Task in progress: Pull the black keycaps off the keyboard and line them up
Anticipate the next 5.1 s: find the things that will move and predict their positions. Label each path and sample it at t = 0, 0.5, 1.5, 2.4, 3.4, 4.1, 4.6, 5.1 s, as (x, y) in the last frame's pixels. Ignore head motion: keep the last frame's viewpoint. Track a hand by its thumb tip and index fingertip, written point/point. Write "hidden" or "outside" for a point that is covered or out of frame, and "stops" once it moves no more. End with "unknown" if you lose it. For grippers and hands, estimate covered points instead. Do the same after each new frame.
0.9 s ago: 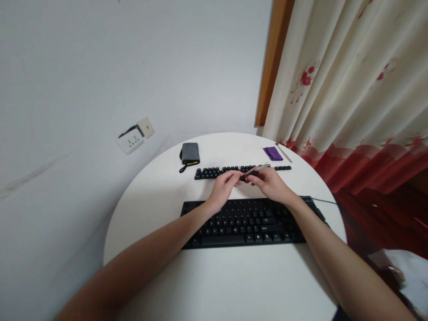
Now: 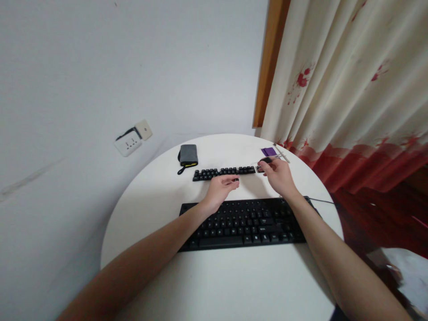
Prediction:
wire keycap puller: (267, 160) (277, 156) (277, 156) (276, 157) (254, 201) (253, 195) (262, 169) (261, 167)
black keycap: hidden hidden hidden hidden hidden (252, 210) (253, 185) (250, 177)
left hand: (241, 183)/(240, 178) (244, 184)/(244, 181) (241, 178)/(240, 168) (239, 178)/(238, 166) (245, 179)/(249, 179) (247, 185)/(252, 186) (247, 177)/(253, 179) (251, 181)/(254, 168)
right hand: (260, 163)/(258, 165) (271, 155)/(268, 158) (270, 155)/(268, 159) (269, 157)/(267, 160) (258, 211)/(249, 213) (255, 206)/(253, 208) (256, 174)/(258, 174) (254, 170)/(255, 170)

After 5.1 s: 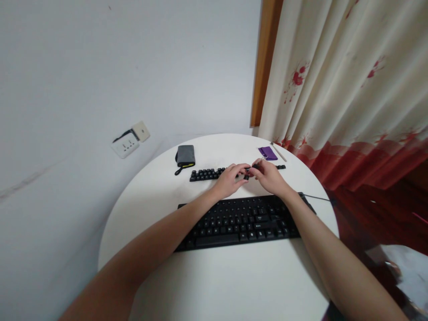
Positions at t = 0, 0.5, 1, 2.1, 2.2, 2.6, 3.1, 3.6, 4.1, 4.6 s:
wire keycap puller: (256, 166) (257, 166) (267, 161) stops
black keycap: (246, 177) (247, 177) (244, 182) (243, 182) (244, 183) (249, 186) (239, 174) stops
left hand: (247, 180)/(249, 168) (248, 180)/(250, 177) (246, 186)/(245, 181) (242, 180)/(245, 181) (242, 181)/(245, 182) (248, 187)/(249, 185) (246, 177)/(247, 177) (242, 177)/(244, 176) stops
right hand: (250, 169)/(251, 169) (249, 167)/(254, 169) (260, 161)/(261, 161) stops

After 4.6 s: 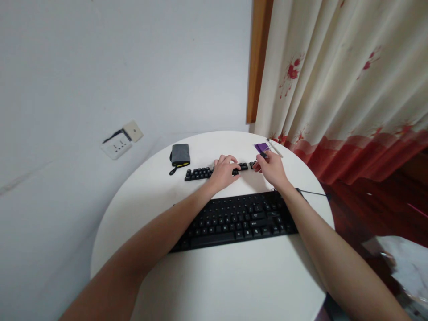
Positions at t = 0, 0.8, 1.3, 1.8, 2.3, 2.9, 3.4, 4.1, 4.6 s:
wire keycap puller: (263, 155) (263, 156) (256, 164) (252, 197) (247, 181) (254, 161) (254, 160) (261, 157) (265, 156)
black keycap: hidden hidden hidden hidden (249, 203) (244, 169) (247, 173) (246, 173) (240, 176)
left hand: (239, 175)/(240, 171) (237, 174)/(240, 164) (239, 173)/(242, 167) (240, 172)/(244, 170) (240, 173)/(245, 173) (247, 174)/(249, 165) (248, 177)/(249, 161) (249, 178)/(247, 173) (244, 180)/(242, 175)
right hand: (256, 156)/(258, 158) (254, 156)/(258, 159) (250, 168)/(252, 172) (253, 211)/(249, 211) (242, 187)/(251, 192) (250, 162)/(250, 167) (249, 161)/(253, 167) (255, 158)/(257, 162) (259, 154)/(259, 160)

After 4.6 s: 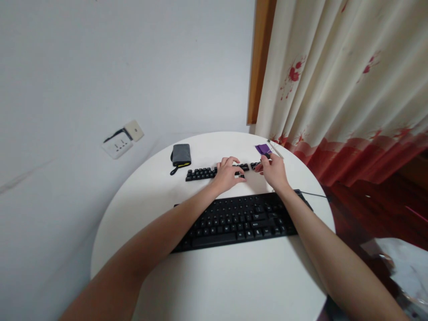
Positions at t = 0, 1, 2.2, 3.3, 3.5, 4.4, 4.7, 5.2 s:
wire keycap puller: (267, 157) (267, 156) (267, 157) (276, 179) (279, 193) (268, 200) (266, 199) (278, 196)
left hand: (245, 181)/(243, 175) (242, 175)/(243, 171) (242, 175)/(241, 164) (248, 184)/(249, 188) stops
right hand: (260, 155)/(261, 161) (261, 156)/(261, 162) (260, 156)/(261, 161) (268, 185)/(272, 183) (273, 195)/(278, 194) (260, 201)/(265, 203) (261, 202)/(263, 206) (271, 191)/(276, 196)

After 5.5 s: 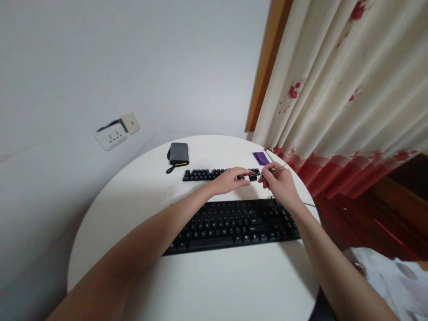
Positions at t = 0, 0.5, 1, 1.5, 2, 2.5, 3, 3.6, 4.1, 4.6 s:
wire keycap puller: (270, 171) (260, 170) (255, 172) (265, 172) (276, 170) (278, 167) (275, 168) stops
wide black keycap: (253, 177) (247, 173) (243, 174) (244, 173) (244, 185) (245, 178) stops
left hand: (250, 182)/(254, 174) (248, 179)/(249, 173) (248, 178)/(250, 171) (249, 175)/(253, 173) (246, 187)/(246, 185) (246, 179)/(246, 179) stops
right hand: (261, 168)/(264, 172) (258, 167)/(258, 172) (255, 168)/(255, 172) (259, 169)/(261, 173) (272, 164)/(272, 168) stops

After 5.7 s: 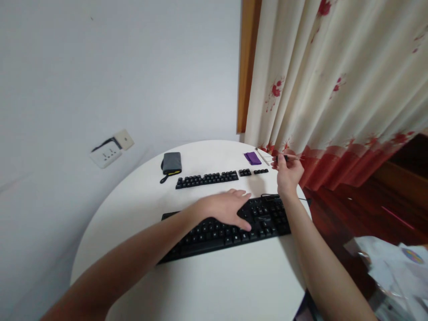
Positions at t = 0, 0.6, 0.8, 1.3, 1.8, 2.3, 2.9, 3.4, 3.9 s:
wire keycap puller: (283, 158) (275, 160) (258, 173) (241, 201) (242, 196) (252, 173) (253, 174) (271, 165) (270, 164)
black keyboard: (228, 226) (217, 226) stops
black keycap: hidden hidden hidden hidden (241, 214) (241, 181) (246, 188) (244, 178) (242, 178)
left hand: (249, 230)/(253, 198) (224, 252)/(238, 204) (239, 214)/(245, 200) (238, 191)/(244, 192) (238, 186)/(244, 188) (242, 185)/(242, 177) (246, 191)/(249, 188) (246, 182)/(247, 179) (244, 181)/(244, 179)
right hand: (281, 154)/(283, 157) (275, 156)/(275, 161) (254, 171)/(257, 174) (238, 209)/(244, 213) (237, 194)/(244, 200) (248, 170)/(250, 176) (246, 172)/(249, 177) (270, 160)/(266, 164) (268, 159)/(266, 166)

